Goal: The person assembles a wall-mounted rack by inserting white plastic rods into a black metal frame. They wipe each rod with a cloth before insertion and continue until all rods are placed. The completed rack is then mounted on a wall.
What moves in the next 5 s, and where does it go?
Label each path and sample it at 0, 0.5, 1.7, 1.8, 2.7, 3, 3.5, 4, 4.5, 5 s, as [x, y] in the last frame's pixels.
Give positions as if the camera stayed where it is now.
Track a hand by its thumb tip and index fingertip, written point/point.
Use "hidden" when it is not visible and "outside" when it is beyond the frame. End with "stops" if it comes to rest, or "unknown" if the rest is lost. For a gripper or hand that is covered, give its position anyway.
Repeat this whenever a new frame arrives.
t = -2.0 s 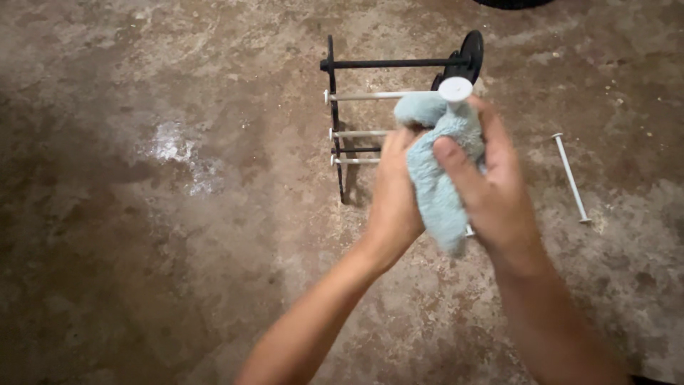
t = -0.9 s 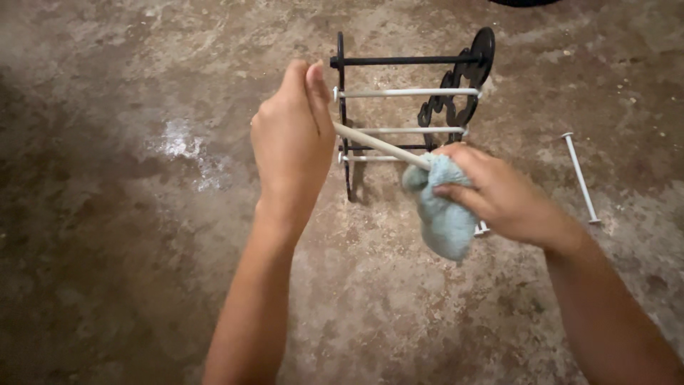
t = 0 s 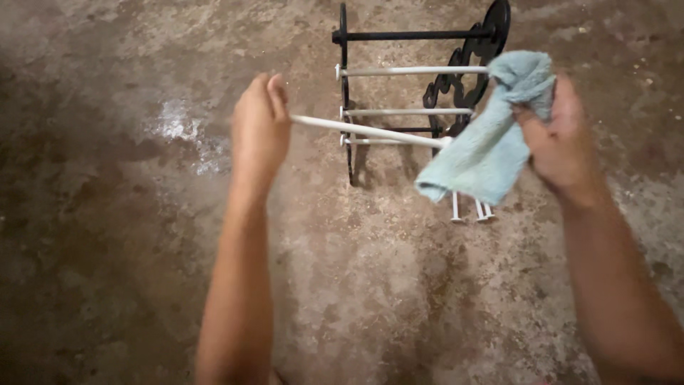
light blue cloth: [492, 134] [420, 237] stops
black rack frame: [411, 91] [411, 91] [411, 91] [411, 91] [393, 76] [388, 78] [393, 67] [397, 53] [373, 75] [375, 76]
white plastic rod: [363, 130] [389, 177] [404, 157] [404, 157] [354, 147] [359, 153] [354, 148] [356, 117] [359, 82] [357, 83]
white plastic rod: [473, 182] [473, 182] [473, 182] [473, 182] [473, 182] [473, 182] [473, 182] [473, 182] [473, 182] [474, 163]
left hand: [281, 78]/[284, 95] [330, 157]/[328, 169] [323, 124]/[308, 118] [341, 106]/[319, 94] [390, 91]/[348, 73] [454, 120]/[444, 69] [430, 96]/[433, 81] [375, 74]/[323, 40] [313, 71]/[292, 8] [350, 81]/[294, 49]
right hand: [518, 104]/[520, 85] [435, 176]/[428, 175] [510, 107]/[499, 108] [524, 88]/[501, 85] [456, 122]/[459, 106] [471, 83]/[474, 40] [445, 109]/[455, 74] [367, 133]/[370, 131] [432, 152]/[440, 147] [458, 176]/[466, 168]

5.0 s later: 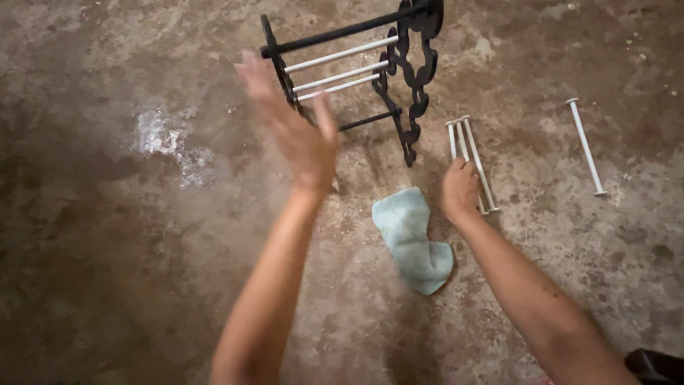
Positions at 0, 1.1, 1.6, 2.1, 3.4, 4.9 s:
light blue cloth: [411, 240] [418, 168] [424, 126] [416, 166] [391, 177] [368, 162]
white plastic rod: [467, 160] [516, 82] [406, 138] [485, 91] [328, 86] [354, 67]
left hand: [327, 90]/[260, 63] [406, 172]/[403, 161] [373, 92]/[406, 81] [422, 150]/[439, 166] [395, 162]/[394, 159] [372, 159]/[361, 146]
right hand: [451, 173]/[459, 164] [494, 116]/[481, 127] [419, 158]/[414, 186] [476, 114]/[449, 130] [463, 137]/[482, 126] [372, 67]/[351, 55]

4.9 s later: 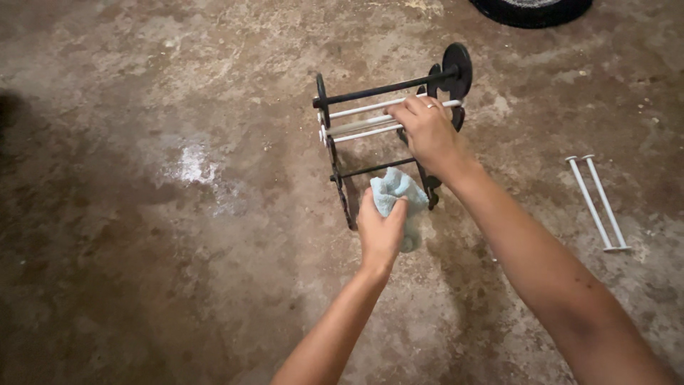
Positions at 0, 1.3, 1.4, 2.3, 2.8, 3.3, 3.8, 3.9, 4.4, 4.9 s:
light blue cloth: [400, 200] [400, 176] [396, 178] [431, 198] [438, 207] [397, 194] [383, 198] [383, 194] [384, 212] [382, 275]
white plastic rod: hidden [397, 191] [395, 192] [482, 156] [486, 163] [398, 205] [410, 230] [409, 231] [401, 224] [492, 159]
left hand: [401, 198]/[391, 186] [376, 155]/[388, 161] [359, 147]/[389, 156] [416, 181]/[443, 204] [421, 181]/[439, 198] [377, 160]/[391, 175] [361, 156]/[378, 165] [363, 160]/[378, 173] [361, 170]/[375, 202] [368, 171]/[307, 165]
right hand: [406, 119]/[388, 108] [405, 227]/[398, 204] [401, 227]/[394, 212] [478, 178]/[457, 182] [496, 157]/[473, 172] [406, 222]/[402, 233] [417, 229]/[427, 255] [416, 232]/[423, 259] [401, 233]/[401, 245] [452, 151]/[478, 137]

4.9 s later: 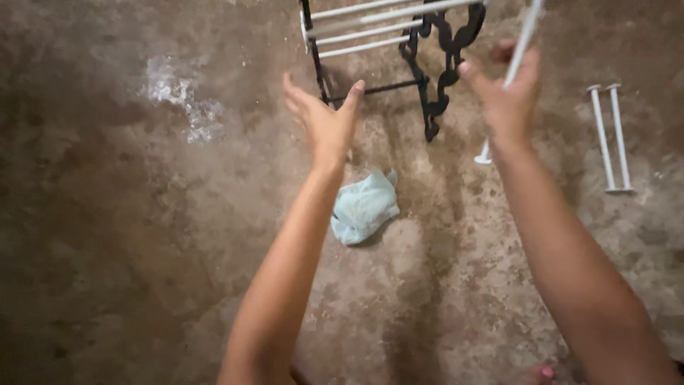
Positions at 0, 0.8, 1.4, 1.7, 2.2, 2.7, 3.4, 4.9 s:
black rack frame: [387, 43] [471, 75] [478, 82] [478, 81] [490, 83] [496, 61] [486, 61] [486, 61]
white plastic rod: [363, 47] [435, 77] [441, 82] [441, 80] [445, 81] [453, 64] [453, 57] [453, 57]
white plastic rod: [393, 15] [472, 68] [476, 76] [479, 75] [491, 71] [504, 48] stops
white plastic rod: [513, 73] [476, 113] [499, 116] [505, 106] [506, 122] [539, 118] [499, 107] [474, 73]
white plastic rod: [603, 139] [603, 139] [603, 139] [603, 139] [603, 139] [603, 139] [603, 139] [611, 128]
left hand: [360, 88]/[287, 78] [379, 87]/[378, 63] [388, 97]/[379, 61] [388, 99]/[381, 59] [393, 96]/[387, 64] [407, 91]/[404, 50] [387, 82]/[391, 78] [404, 199]/[385, 173]
right hand: [464, 65]/[498, 46] [463, 113]/[459, 92] [472, 115]/[446, 98] [470, 107]/[451, 90] [467, 121]/[450, 113] [506, 120]/[490, 100] [478, 116]/[454, 100] [605, 165]/[622, 164]

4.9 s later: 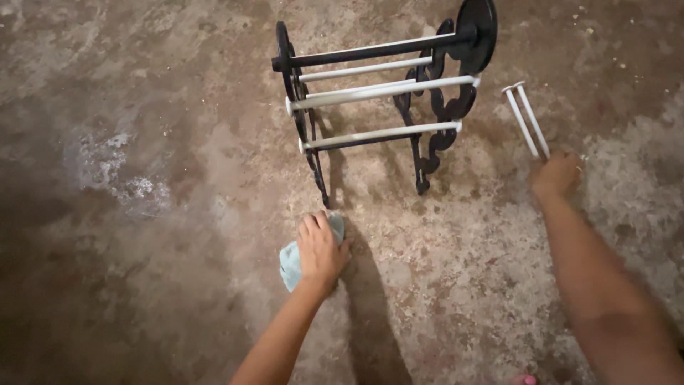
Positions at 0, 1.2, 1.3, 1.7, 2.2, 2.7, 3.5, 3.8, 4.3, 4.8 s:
light blue cloth: [305, 255] [368, 229] [361, 228] [363, 211] [329, 205] [340, 144] [376, 300] [334, 321] [402, 273] [406, 331]
white plastic rod: [526, 130] [389, 346] stops
white plastic rod: [538, 128] [532, 130] [544, 142] [417, 206] [386, 224] [416, 133] [594, 173] [605, 242] [405, 147] [344, 211]
left hand: [347, 242]/[322, 219] [388, 198]/[381, 193] [393, 192]/[385, 200] [354, 170]/[380, 137] [319, 166]/[368, 178] [351, 176]/[379, 128] [335, 177]/[378, 208] [310, 162]/[357, 193] [358, 190]/[372, 117] [311, 151]/[354, 179]
right hand: [535, 161]/[550, 157] [506, 175]/[501, 174] [514, 179]/[509, 179] [418, 261]/[404, 265] [376, 263]/[364, 263] [422, 158]/[399, 150] [450, 180]/[431, 173] [504, 182]/[484, 176] [387, 210]/[369, 190] [363, 228]/[366, 261]

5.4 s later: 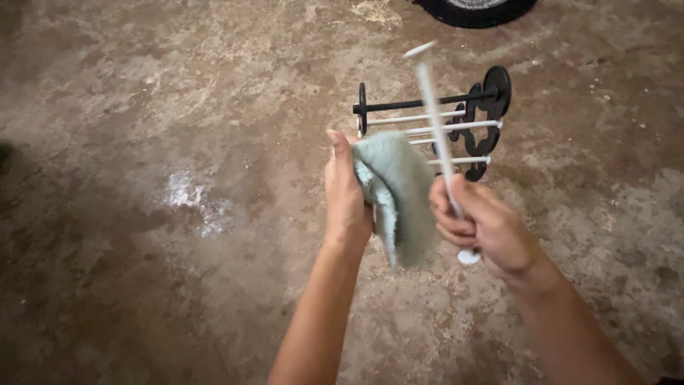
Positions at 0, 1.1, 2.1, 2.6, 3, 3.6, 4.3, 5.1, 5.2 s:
light blue cloth: [393, 192] [386, 150] [414, 156] [424, 182] [451, 242] [451, 202] [421, 219] [425, 185] [426, 219]
white plastic rod: [445, 158] [406, 208] [439, 198] [510, 121] [477, 139] [541, 136] [534, 122] [430, 191] [427, 186]
left hand: [334, 138]/[371, 148] [320, 131]/[359, 140] [381, 131]/[378, 119] [380, 148]/[410, 153] [439, 174]/[467, 177] [436, 174]/[440, 198] [426, 173]/[426, 174] [406, 145]/[418, 139] [430, 156]/[423, 120]
right hand: [453, 184]/[445, 220] [416, 217]/[422, 249] [450, 210]/[458, 240] [484, 158]/[454, 159] [463, 169]/[442, 168] [499, 159]/[484, 163] [488, 150]/[477, 160] [452, 187]/[455, 152] [434, 201]/[423, 180]

